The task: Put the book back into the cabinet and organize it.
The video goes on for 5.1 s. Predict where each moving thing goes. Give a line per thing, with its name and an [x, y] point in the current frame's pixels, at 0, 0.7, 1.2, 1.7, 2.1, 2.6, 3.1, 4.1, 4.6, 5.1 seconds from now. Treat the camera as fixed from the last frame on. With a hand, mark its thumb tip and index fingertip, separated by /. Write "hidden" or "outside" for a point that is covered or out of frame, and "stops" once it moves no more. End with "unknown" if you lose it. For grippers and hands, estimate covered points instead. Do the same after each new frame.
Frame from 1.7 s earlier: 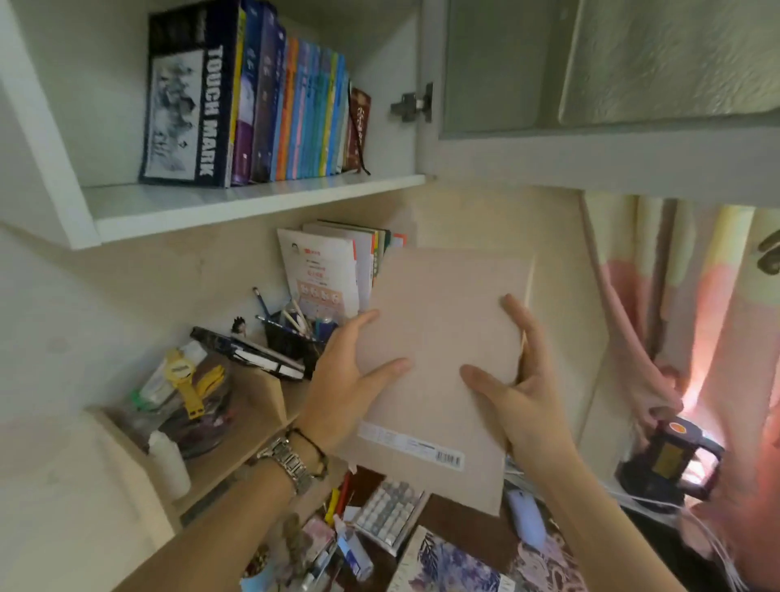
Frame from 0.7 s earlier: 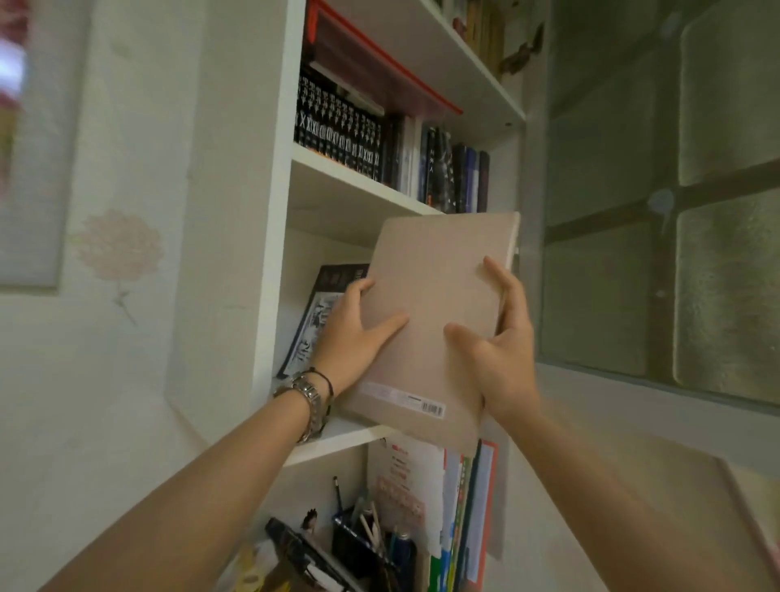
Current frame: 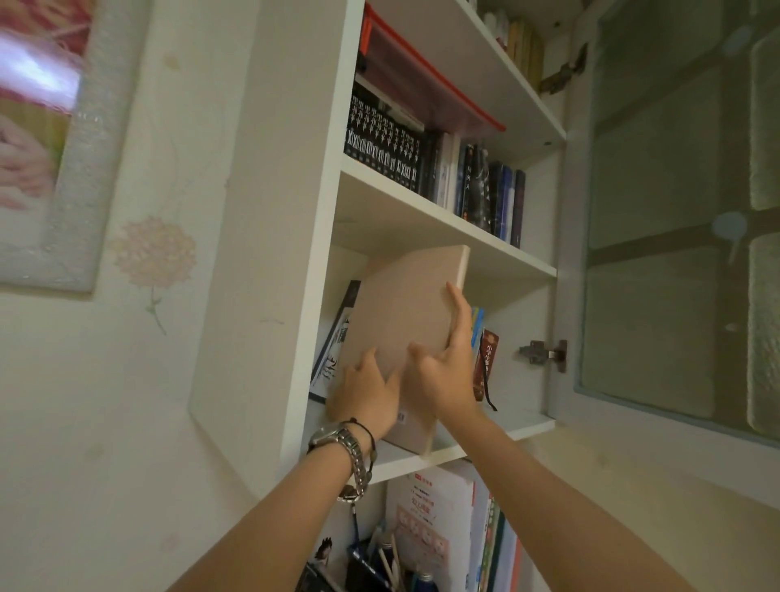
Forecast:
plain beige book: [400, 342] [402, 347] [377, 340] [369, 337] [369, 338] [376, 385] stops
left hand: [400, 361]/[375, 342] [437, 418]/[396, 360] [397, 399]/[376, 345] [382, 387]/[370, 350] [377, 392]/[373, 357] [484, 425]/[474, 408] outside outside outside outside
right hand: [414, 347]/[445, 284] [432, 391]/[449, 318] [400, 382]/[412, 326] [392, 380]/[405, 336] [424, 391]/[429, 365] [552, 468]/[553, 438] outside outside outside unknown

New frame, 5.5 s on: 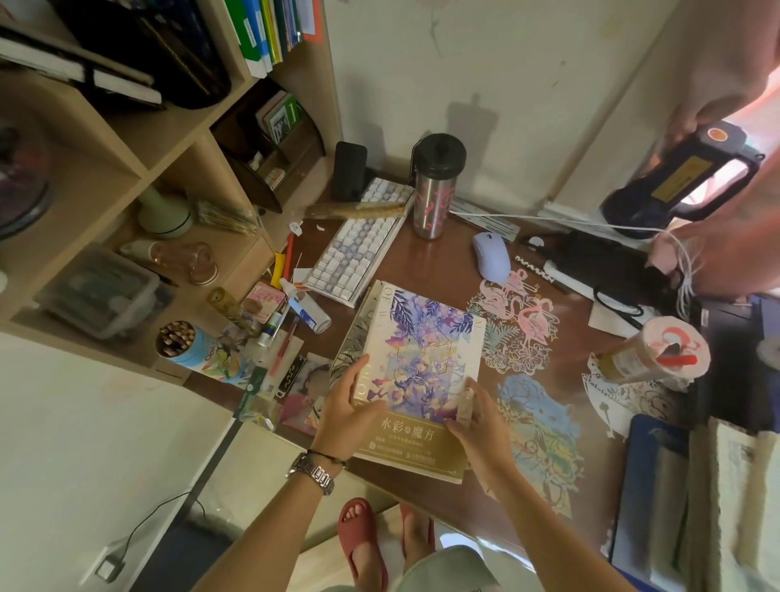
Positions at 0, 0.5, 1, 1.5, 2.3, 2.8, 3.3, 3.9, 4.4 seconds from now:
white watercolor book with gold band: [416, 378] [451, 388] [512, 410] [520, 419] [535, 440] [499, 387] hidden hidden hidden
left hand: [385, 404]/[373, 357] [419, 406]/[428, 359] [511, 452]/[497, 383] [526, 469]/[496, 425] [487, 443]/[465, 390] [445, 373]/[407, 296] [308, 28]/outside unknown
right hand: [442, 420]/[464, 379] [459, 419]/[474, 388] [496, 411]/[525, 362] [499, 431]/[536, 359] [562, 443]/[599, 360] [532, 371]/[595, 271] outside unknown

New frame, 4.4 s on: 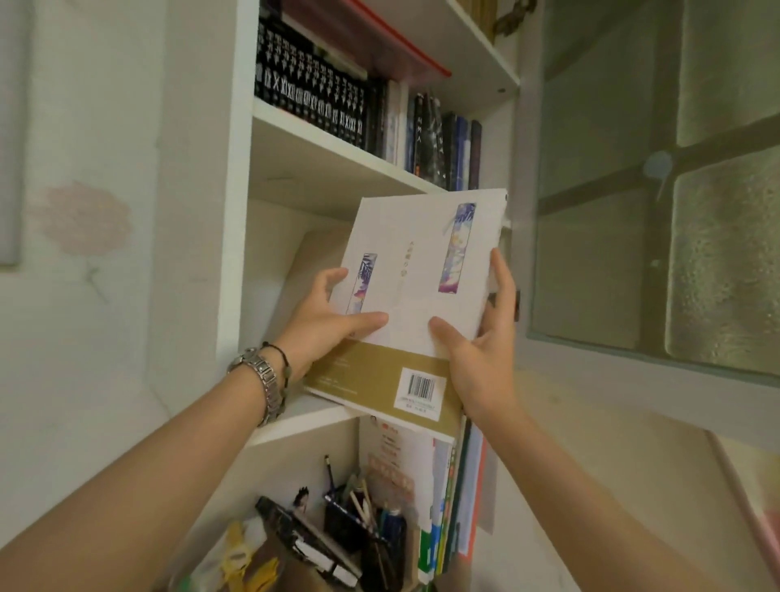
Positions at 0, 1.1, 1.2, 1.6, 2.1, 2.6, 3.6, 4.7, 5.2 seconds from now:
white watercolor book with gold band: [408, 308] [353, 301] [353, 302] [339, 298] [320, 291] [318, 292] [315, 308] hidden hidden
left hand: [387, 315]/[351, 267] [365, 344]/[333, 321] [365, 345]/[331, 319] [364, 345]/[332, 319] [335, 339]/[317, 311] [332, 342]/[316, 317] [416, 490]/[417, 476] outside outside
right hand: [434, 320]/[489, 251] [376, 352]/[406, 273] [380, 374]/[404, 281] [356, 366]/[383, 285] [324, 362]/[354, 284] [329, 363]/[348, 309] [481, 514]/[481, 496] outside outside

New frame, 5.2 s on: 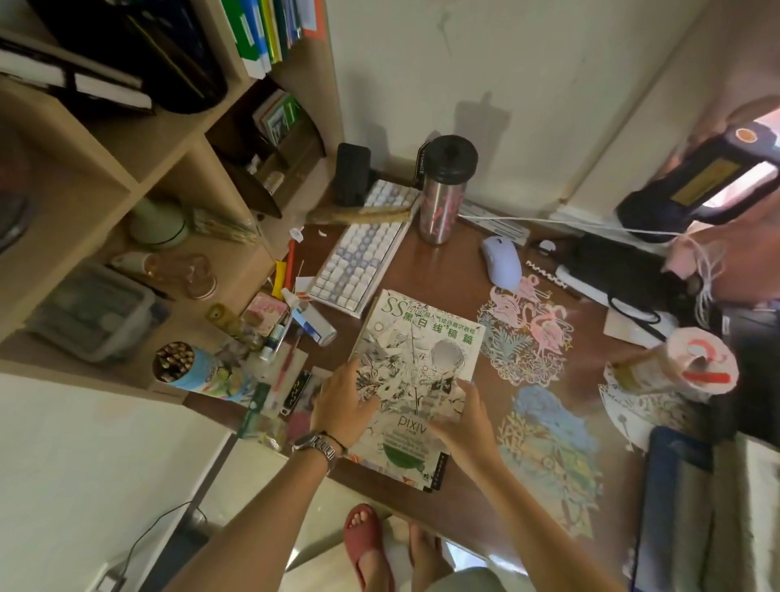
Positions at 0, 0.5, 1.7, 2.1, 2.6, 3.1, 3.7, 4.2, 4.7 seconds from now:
line-art book with coral back cover: [412, 387] [423, 390] [494, 392] [516, 428] [527, 438] [529, 441] [528, 438] [492, 326] hidden
left hand: [380, 392]/[361, 352] [394, 401]/[380, 374] [487, 418]/[497, 364] [531, 467]/[521, 402] [527, 488]/[523, 441] [526, 497]/[519, 460] [500, 471]/[485, 429] [459, 345]/[387, 227] unknown
right hand: [411, 412]/[450, 377] [431, 426]/[465, 386] [493, 403]/[520, 356] [511, 421]/[549, 366] [512, 427]/[561, 366] [541, 443]/[577, 381] [577, 438]/[611, 357] [555, 333]/[685, 205] unknown

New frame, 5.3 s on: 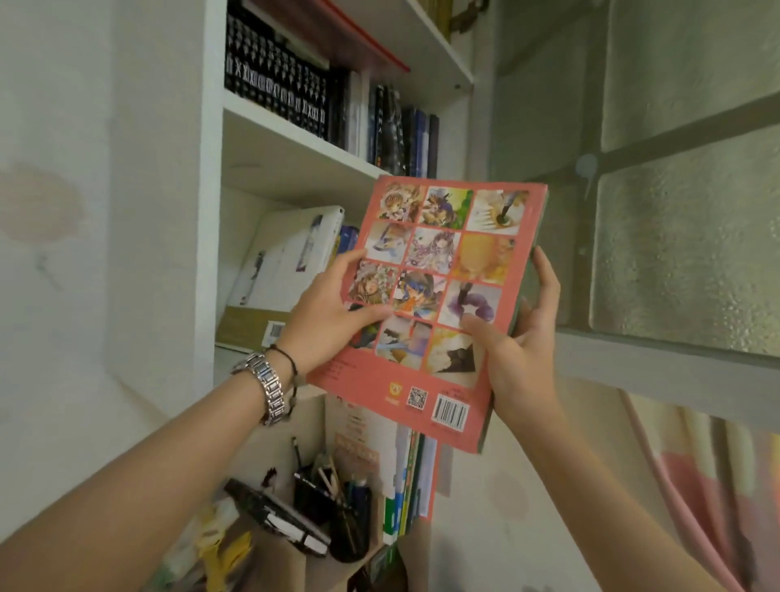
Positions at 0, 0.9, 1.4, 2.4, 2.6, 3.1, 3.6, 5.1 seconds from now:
line-art book with coral back cover: [427, 305] [328, 278] [311, 284] [281, 279] [277, 277] [275, 275] [277, 275] [256, 340]
left hand: [395, 303]/[369, 247] [311, 281]/[279, 257] [324, 309]/[301, 286] [319, 320]/[308, 304] [313, 327]/[308, 302] [298, 325]/[291, 298] [292, 319]/[286, 293] outside
right hand: [463, 318]/[520, 250] [352, 280]/[385, 224] [333, 287]/[367, 237] [288, 350]/[314, 283] [285, 362]/[318, 285] [279, 361]/[310, 285] [284, 353]/[311, 274] outside

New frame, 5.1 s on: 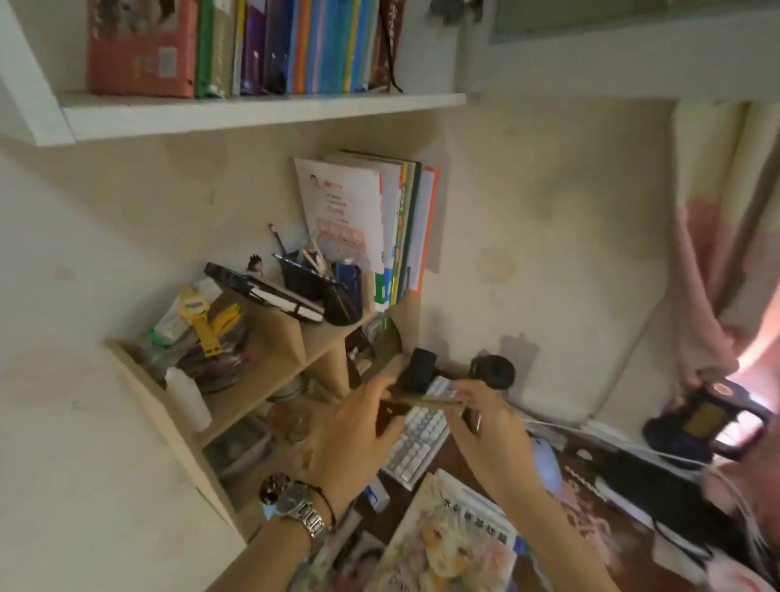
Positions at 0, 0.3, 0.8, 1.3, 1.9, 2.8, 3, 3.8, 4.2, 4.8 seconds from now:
watercolor tutorial book with blue back cover: [445, 552] [445, 552] [449, 556] [454, 557] [471, 555] [502, 557] [501, 564] [467, 523] [475, 386] outside
left hand: [407, 409]/[401, 372] [412, 501]/[408, 470] [415, 549]/[403, 527] [414, 564]/[408, 538] [452, 550]/[444, 511] outside/[492, 561] outside/[488, 591] [426, 512]/[419, 478] [415, 372]/[403, 333] [396, 27]/outside
right hand: [448, 409]/[449, 386] [483, 509]/[488, 481] [478, 585]/[500, 555] outside/[499, 577] outside/[492, 588] [484, 568]/[504, 508] [473, 580]/[503, 506] [493, 515]/[506, 438] [509, 383]/[540, 303] [563, 54]/outside

